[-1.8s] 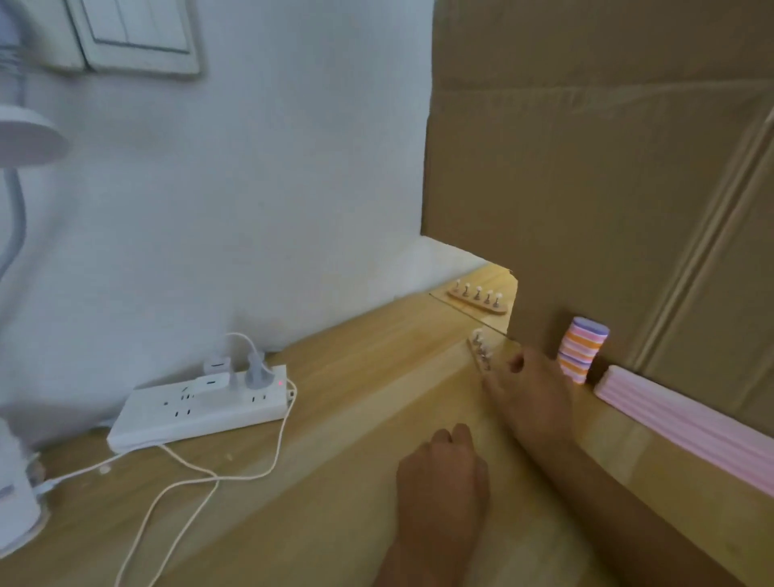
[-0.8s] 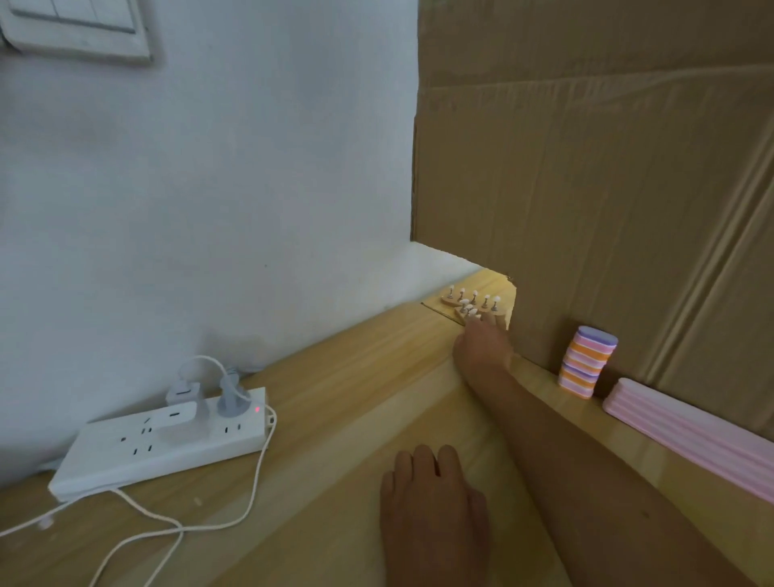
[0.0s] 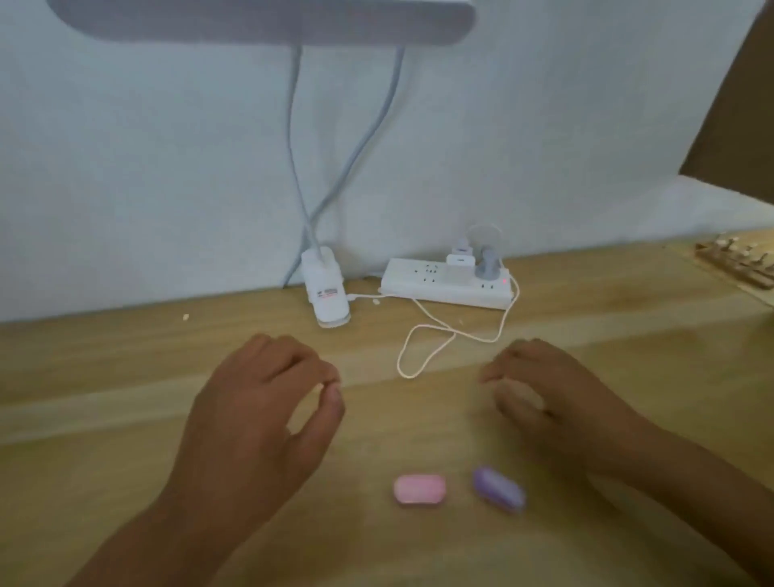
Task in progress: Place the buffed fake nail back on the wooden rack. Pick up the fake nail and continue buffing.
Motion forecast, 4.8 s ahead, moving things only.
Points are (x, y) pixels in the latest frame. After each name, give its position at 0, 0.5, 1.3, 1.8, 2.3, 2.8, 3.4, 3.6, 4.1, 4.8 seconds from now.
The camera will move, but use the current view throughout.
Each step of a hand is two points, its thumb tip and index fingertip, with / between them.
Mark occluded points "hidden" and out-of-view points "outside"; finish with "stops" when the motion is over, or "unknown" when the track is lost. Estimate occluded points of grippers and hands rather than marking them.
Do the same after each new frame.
pink and purple nail buffer: (420, 489) hidden hidden (95, 539) (133, 453) (321, 511) (393, 552) (369, 559) outside outside
wooden rack with fake nails: hidden outside hidden hidden (58, 491) outside outside stops

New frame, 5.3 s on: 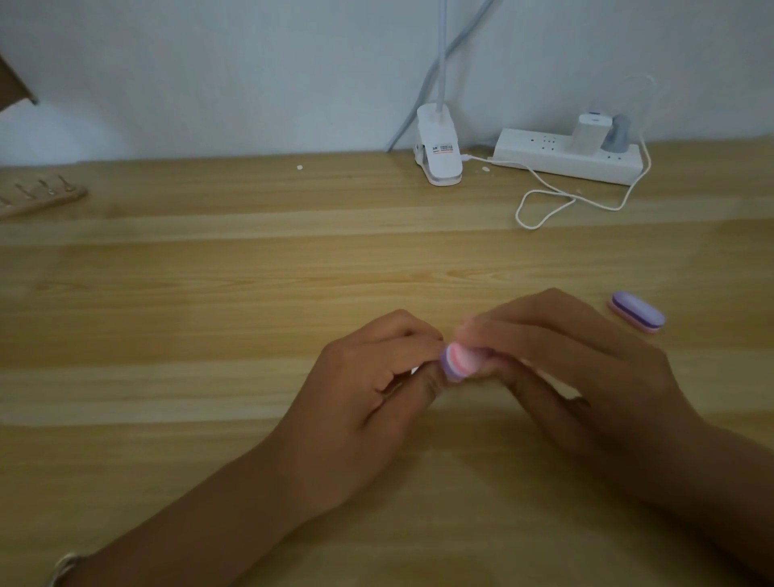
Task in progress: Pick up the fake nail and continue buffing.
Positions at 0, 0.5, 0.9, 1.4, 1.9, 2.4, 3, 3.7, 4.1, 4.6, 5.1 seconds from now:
pink and purple nail buffer: (463, 361) (470, 345) (447, 386) (460, 378) (456, 387) (472, 360) (447, 384) (469, 359) (443, 392) (475, 341) (460, 343)
left hand: (451, 355)/(462, 363) (450, 353)/(461, 362) (455, 360)/(469, 363) (454, 370)/(475, 363) (464, 374)/(483, 375) (447, 368)/(468, 407) (449, 361)/(445, 405) (449, 359)/(435, 402) (464, 372)/(442, 411) (457, 367)/(466, 398) (457, 367)/(471, 364)
right hand: (491, 342)/(465, 320) (496, 328)/(467, 311) (481, 352)/(451, 336) (489, 344)/(461, 331) (489, 349)/(460, 338) (500, 338)/(475, 330) (481, 356)/(449, 348) (496, 341)/(464, 324) (480, 357)/(445, 347) (501, 339)/(477, 310) (490, 339)/(457, 317)

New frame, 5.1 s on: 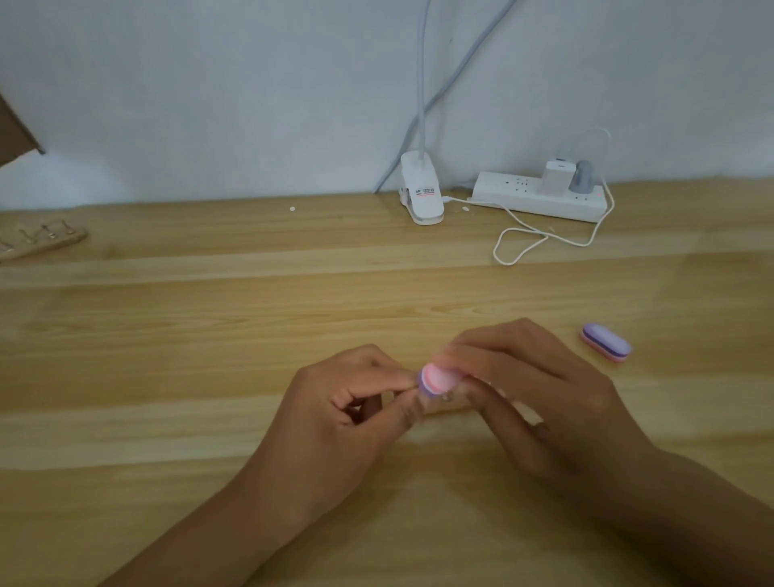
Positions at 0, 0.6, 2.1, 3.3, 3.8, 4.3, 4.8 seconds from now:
pink and purple nail buffer: (440, 378) (424, 412) (437, 413) (436, 430) (448, 377) (442, 375) (441, 389)
left hand: (436, 401)/(449, 397) (445, 406)/(451, 396) (427, 403)/(430, 438) (430, 395)/(425, 443) (439, 394)/(450, 392) (433, 395)/(441, 394) (446, 396)/(448, 393)
right hand: (467, 373)/(436, 353) (464, 384)/(429, 374) (465, 389)/(441, 378) (467, 399)/(437, 376) (475, 371)/(447, 344) (469, 369)/(442, 347) (469, 376)/(437, 364)

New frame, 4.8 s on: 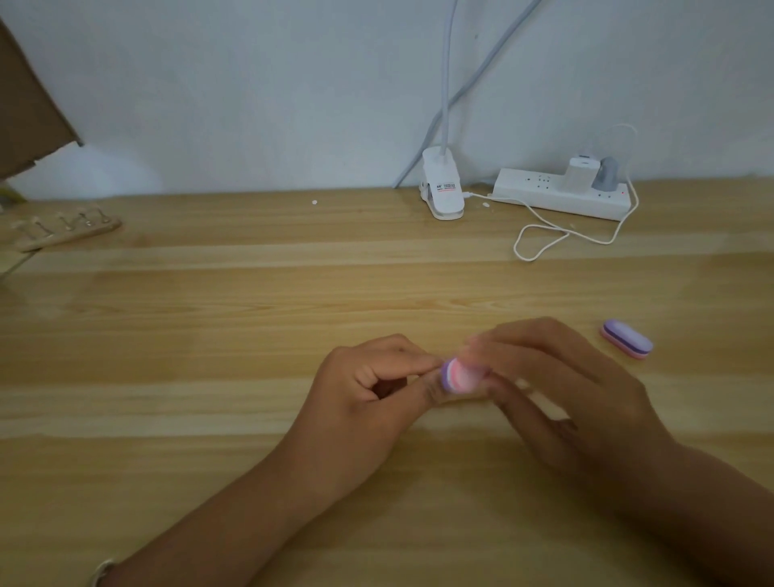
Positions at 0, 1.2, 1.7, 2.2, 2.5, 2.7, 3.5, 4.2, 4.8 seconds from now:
pink and purple nail buffer: (463, 375) (469, 364) (456, 383) (442, 404) (453, 391) (484, 355) (469, 374) (482, 350) (458, 392)
left hand: (469, 380)/(470, 378) (463, 386)/(465, 386) (463, 385)/(475, 386) (449, 379)/(466, 380) (448, 377)/(471, 386) (445, 366)/(461, 399) (451, 377)/(457, 419) (443, 372)/(461, 398) (473, 392)/(474, 400)
right hand: (491, 364)/(461, 350) (499, 355)/(471, 332) (488, 365)/(457, 346) (469, 387)/(445, 370) (478, 379)/(455, 363) (507, 351)/(486, 337) (491, 368)/(470, 352) (504, 346)/(486, 323) (488, 375)/(462, 350)

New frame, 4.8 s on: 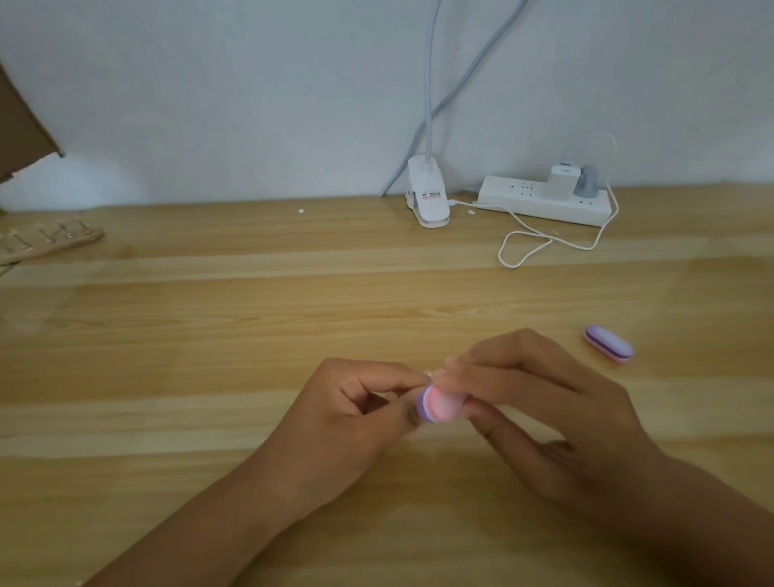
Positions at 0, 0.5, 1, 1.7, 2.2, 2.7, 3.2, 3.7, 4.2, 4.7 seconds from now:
pink and purple nail buffer: (440, 403) (419, 418) (450, 381) (426, 410) (437, 404) (454, 376) (475, 346) (486, 335) (473, 349) (468, 354)
fake nail on metal stand: hidden hidden hidden hidden hidden hidden (427, 368) (414, 376) (414, 386) (407, 388)
left hand: (454, 403)/(457, 411) (444, 394)/(435, 420) (445, 393)/(451, 396) (449, 400)/(456, 396) (449, 404)/(455, 396) (447, 396)/(456, 395) (436, 386)/(446, 394) (409, 382)/(416, 370) (418, 398)/(414, 393) (436, 393)/(437, 385)
right hand: (470, 385)/(444, 361) (458, 390)/(417, 380) (479, 363)/(445, 355) (466, 382)/(425, 375) (469, 380)/(433, 371) (482, 366)/(455, 346) (501, 338)/(478, 336) (506, 338)/(486, 321) (501, 346)/(477, 336) (493, 354)/(471, 341)

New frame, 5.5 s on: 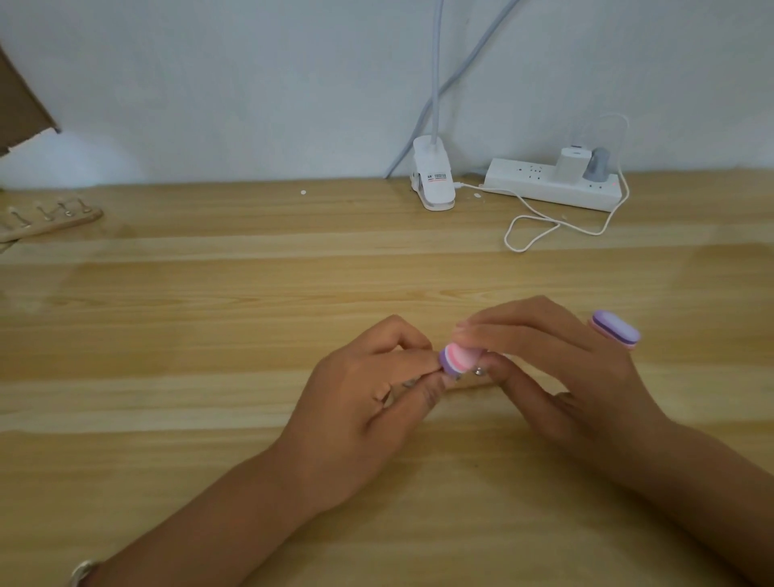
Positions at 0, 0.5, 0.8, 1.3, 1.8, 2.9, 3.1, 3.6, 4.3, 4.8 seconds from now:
pink and purple nail buffer: (461, 357) (459, 366) (463, 357) (454, 376) (442, 394) (454, 385) (454, 378) (437, 402) (434, 417) (456, 384)
fake nail on metal stand: hidden hidden (437, 362) (434, 358) (439, 360) (437, 379) (434, 379) (427, 375) hidden hidden
left hand: (451, 370)/(455, 378) (448, 365)/(455, 377) (440, 365)/(458, 372) (435, 363)/(452, 369) (434, 366)/(456, 373) (435, 375)/(441, 424) (437, 378)/(435, 429) (440, 380)/(426, 427) (438, 380)/(435, 422) (443, 374)/(433, 425)
right hand: (485, 346)/(457, 328) (484, 347)/(459, 331) (490, 341)/(464, 323) (480, 357)/(455, 343) (470, 371)/(446, 363) (478, 368)/(455, 366) (485, 361)/(453, 361) (474, 369)/(435, 369) (472, 377)/(432, 371) (489, 354)/(457, 350)

